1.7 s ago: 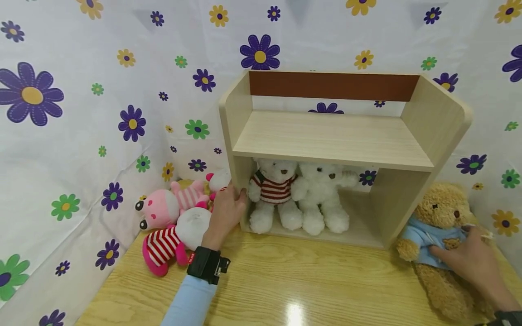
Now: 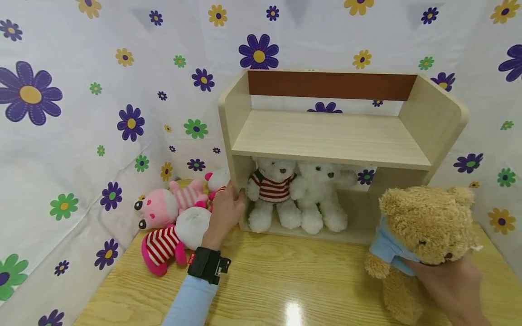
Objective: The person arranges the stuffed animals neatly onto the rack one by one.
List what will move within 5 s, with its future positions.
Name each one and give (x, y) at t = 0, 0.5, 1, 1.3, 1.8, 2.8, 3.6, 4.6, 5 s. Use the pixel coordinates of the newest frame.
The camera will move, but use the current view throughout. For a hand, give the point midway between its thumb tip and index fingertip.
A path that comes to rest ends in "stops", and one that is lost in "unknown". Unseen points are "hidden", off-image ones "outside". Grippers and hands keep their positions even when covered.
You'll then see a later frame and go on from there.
brown teddy bear in blue shirt: (418, 249) (376, 232) (366, 211) (366, 206) (357, 195) (355, 192) (355, 193) (357, 195) (358, 197)
left hand: (237, 185) (237, 186) (237, 187) (237, 187) (237, 187) (236, 187) (235, 190) (236, 193) (222, 199)
right hand: (398, 235) (370, 224) (361, 205) (358, 199) (351, 186) (335, 201) (328, 208) (336, 212) (349, 219)

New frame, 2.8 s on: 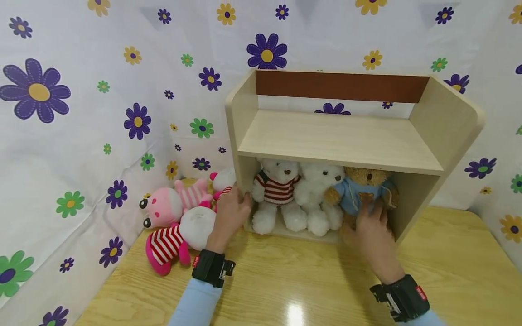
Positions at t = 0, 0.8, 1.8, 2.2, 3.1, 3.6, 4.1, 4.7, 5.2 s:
brown teddy bear in blue shirt: (363, 196) (365, 196) (374, 201) (384, 200) stops
larger pink and white panda plush with yellow glasses: (180, 235) (180, 235) (180, 235) (180, 235) (186, 234) (187, 233) (197, 233) (201, 238) (197, 235)
left hand: (241, 188) (241, 191) (241, 194) (227, 199) (187, 235) (181, 231) (183, 225) (177, 224) (187, 235)
right hand: (342, 204) (334, 210) (342, 215) (356, 222) (401, 196) (399, 200) stops

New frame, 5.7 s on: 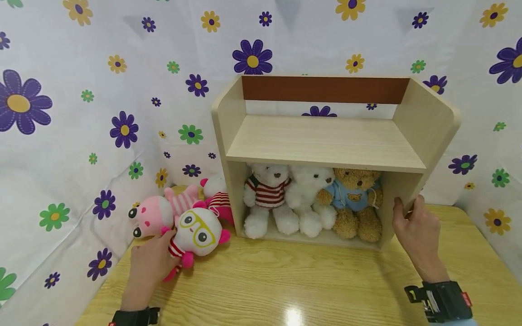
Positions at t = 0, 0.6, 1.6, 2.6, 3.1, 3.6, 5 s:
larger pink and white panda plush with yellow glasses: (186, 242) (206, 245) (301, 261) (342, 257) (367, 221) (398, 192) (391, 97)
left hand: (177, 241) (194, 246) (276, 258) (313, 252) (328, 234) (351, 211) (373, 141)

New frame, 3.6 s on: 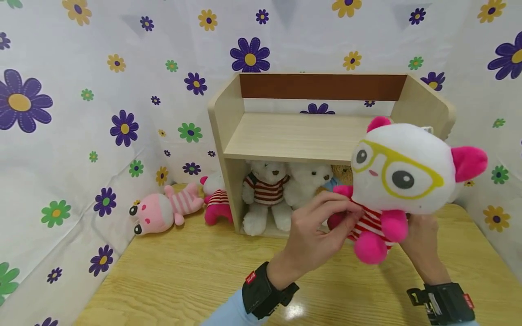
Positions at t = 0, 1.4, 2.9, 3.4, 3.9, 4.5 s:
larger pink and white panda plush with yellow glasses: (390, 188) (387, 93) (384, 87) stops
left hand: (345, 208) (370, 138) (385, 146) (376, 218) (334, 242) (245, 228)

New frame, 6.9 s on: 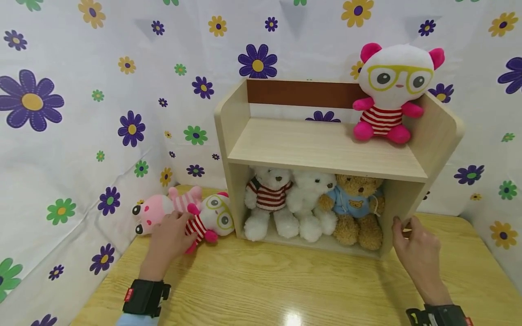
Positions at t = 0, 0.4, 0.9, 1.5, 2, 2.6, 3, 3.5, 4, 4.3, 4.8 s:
smaller pink and white panda plush with yellow glasses: (205, 220) (206, 220) (203, 217) (168, 193) (201, 193) (282, 166) (307, 118) (325, 99) (323, 93) stops
left hand: (190, 221) (197, 223) (191, 219) (168, 202) (197, 206) (262, 182) (289, 141) (303, 121) (304, 118) stops

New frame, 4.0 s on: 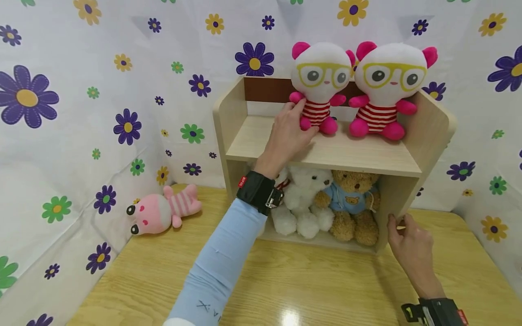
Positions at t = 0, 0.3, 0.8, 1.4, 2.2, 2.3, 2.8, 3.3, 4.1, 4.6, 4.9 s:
left hand: (301, 116) (306, 116) (305, 115) (302, 122) (315, 141) (316, 146) (309, 174) (283, 201) (246, 222) (226, 222) (216, 220)

